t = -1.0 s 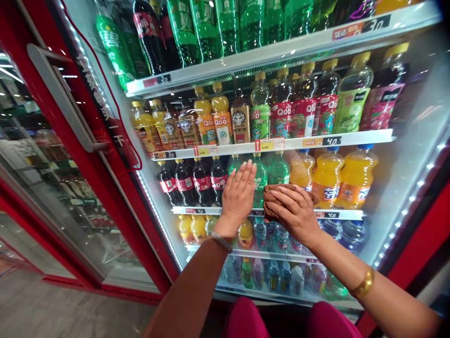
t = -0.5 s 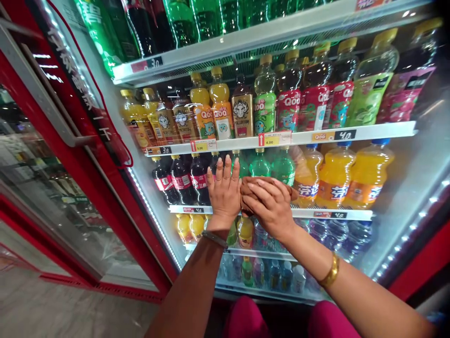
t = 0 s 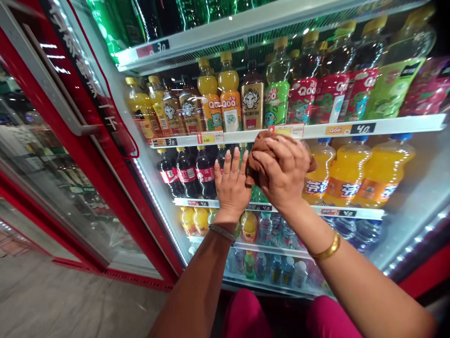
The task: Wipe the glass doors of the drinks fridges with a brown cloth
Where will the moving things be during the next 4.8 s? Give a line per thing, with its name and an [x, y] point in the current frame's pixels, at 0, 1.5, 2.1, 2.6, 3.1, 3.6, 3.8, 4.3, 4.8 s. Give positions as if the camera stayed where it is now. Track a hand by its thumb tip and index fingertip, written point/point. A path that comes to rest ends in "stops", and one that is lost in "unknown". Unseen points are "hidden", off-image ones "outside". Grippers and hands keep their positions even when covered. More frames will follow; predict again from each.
brown cloth: [274, 152] [219, 168] [219, 167] [222, 162] [216, 159] [216, 161] [223, 169] [213, 162] [214, 165]
right hand: [261, 166]/[257, 155] [236, 181]/[225, 161] [238, 166]/[231, 142] [240, 164]/[248, 136] [242, 165]/[244, 139] [242, 168]/[240, 143] [242, 169]/[238, 145] [243, 170]/[237, 146] unknown

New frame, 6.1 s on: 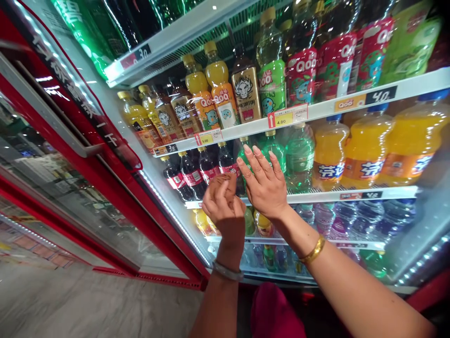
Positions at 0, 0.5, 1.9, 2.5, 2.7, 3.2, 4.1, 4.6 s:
brown cloth: [224, 186] [224, 189] [235, 195] [276, 191] [270, 171] [275, 165] [272, 175] [280, 175]
left hand: [230, 198]/[224, 183] [233, 199]/[225, 186] [241, 201]/[234, 187] [276, 200]/[274, 182] [278, 186]/[276, 171] [283, 177]/[283, 161] [278, 191]/[278, 176] [285, 192]/[287, 175]
right hand: [249, 177]/[238, 159] [248, 178]/[238, 159] [251, 189]/[240, 173] [299, 170]/[307, 145] [304, 169]/[316, 142] [306, 171]/[311, 146] [308, 174]/[300, 154] [309, 172]/[302, 153]

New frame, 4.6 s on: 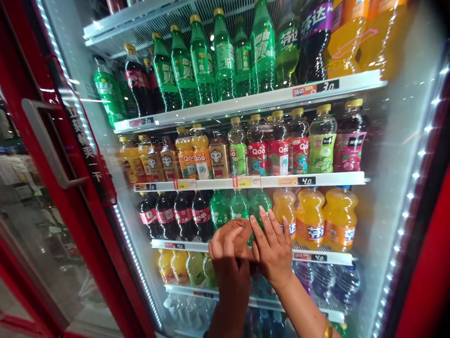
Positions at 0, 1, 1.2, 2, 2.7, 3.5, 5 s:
brown cloth: [236, 233] [236, 237] [238, 230] [271, 237] [259, 224] [268, 258] [275, 230]
left hand: [238, 251]/[241, 235] [237, 249]/[240, 234] [238, 244]/[240, 227] [270, 250]/[275, 233] [259, 241]/[264, 224] [269, 266]/[276, 256] [277, 241]/[283, 230]
right hand: [258, 235]/[252, 219] [265, 236]/[254, 220] [288, 223]/[284, 204] [296, 222]/[296, 203] [296, 223]/[297, 203] [297, 223]/[297, 204] [294, 239]/[295, 223]

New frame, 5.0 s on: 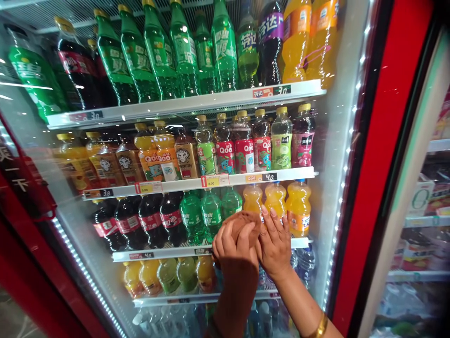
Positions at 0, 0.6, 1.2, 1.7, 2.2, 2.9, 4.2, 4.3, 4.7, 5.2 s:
brown cloth: [242, 226] [224, 244] [229, 257] [240, 252] [242, 225] [219, 229] [221, 241] [228, 247] [238, 224] [211, 221]
left hand: [243, 236]/[249, 225] [226, 254]/[228, 243] [230, 266]/[234, 257] [245, 266]/[251, 254] [242, 235]/[248, 223] [221, 247]/[224, 232] [219, 256]/[222, 241] [225, 259]/[231, 244] [236, 235]/[243, 220] [214, 236]/[217, 221]

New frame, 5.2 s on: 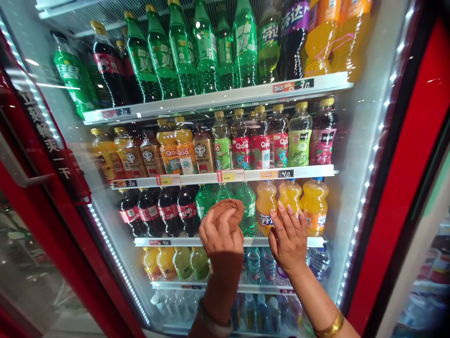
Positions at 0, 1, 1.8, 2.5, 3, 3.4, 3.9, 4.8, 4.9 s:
brown cloth: [227, 213] [232, 216] [247, 254] [240, 244] [245, 249] [246, 263] [238, 259] [219, 240] [223, 244]
left hand: [229, 227]/[232, 213] [237, 235]/[238, 219] [249, 264]/[255, 255] [241, 254]/[247, 246] [245, 258]/[250, 251] [247, 268]/[251, 262] [237, 264]/[241, 256] [223, 255]/[227, 243] [227, 257]/[230, 246]
right hand: [272, 227]/[273, 212] [273, 227]/[273, 213] [272, 229]/[272, 214] [268, 237]/[272, 220] [270, 235]/[272, 221] [269, 235]/[272, 220] [269, 235]/[272, 221] [258, 245]/[266, 232] [258, 245]/[266, 233]

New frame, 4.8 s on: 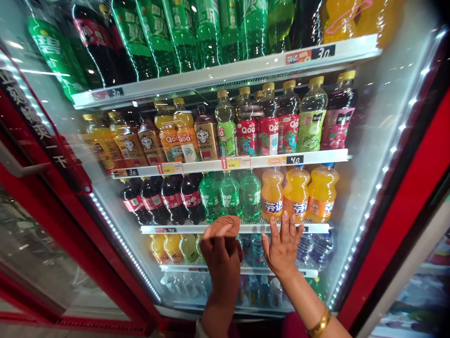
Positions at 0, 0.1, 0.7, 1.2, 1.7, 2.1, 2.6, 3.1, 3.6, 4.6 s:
brown cloth: [224, 228] [228, 232] [245, 243] [245, 241] [242, 226] [243, 233] [244, 241] [246, 247] [250, 249] [289, 208]
left hand: [229, 242]/[232, 230] [233, 243]/[235, 234] [243, 249]/[249, 242] [246, 249]/[252, 241] [245, 236]/[250, 224] [245, 245]/[249, 235] [245, 251]/[249, 242] [246, 255]/[253, 249] [250, 256]/[257, 251] [286, 218]/[296, 200]
right hand: [263, 232]/[273, 220] [263, 232]/[273, 220] [265, 233]/[272, 221] [265, 234]/[272, 222] [266, 235]/[271, 222] [266, 235]/[271, 222] [266, 235]/[271, 223] [265, 235]/[271, 222] [267, 236]/[271, 223] [304, 188]/[310, 169]

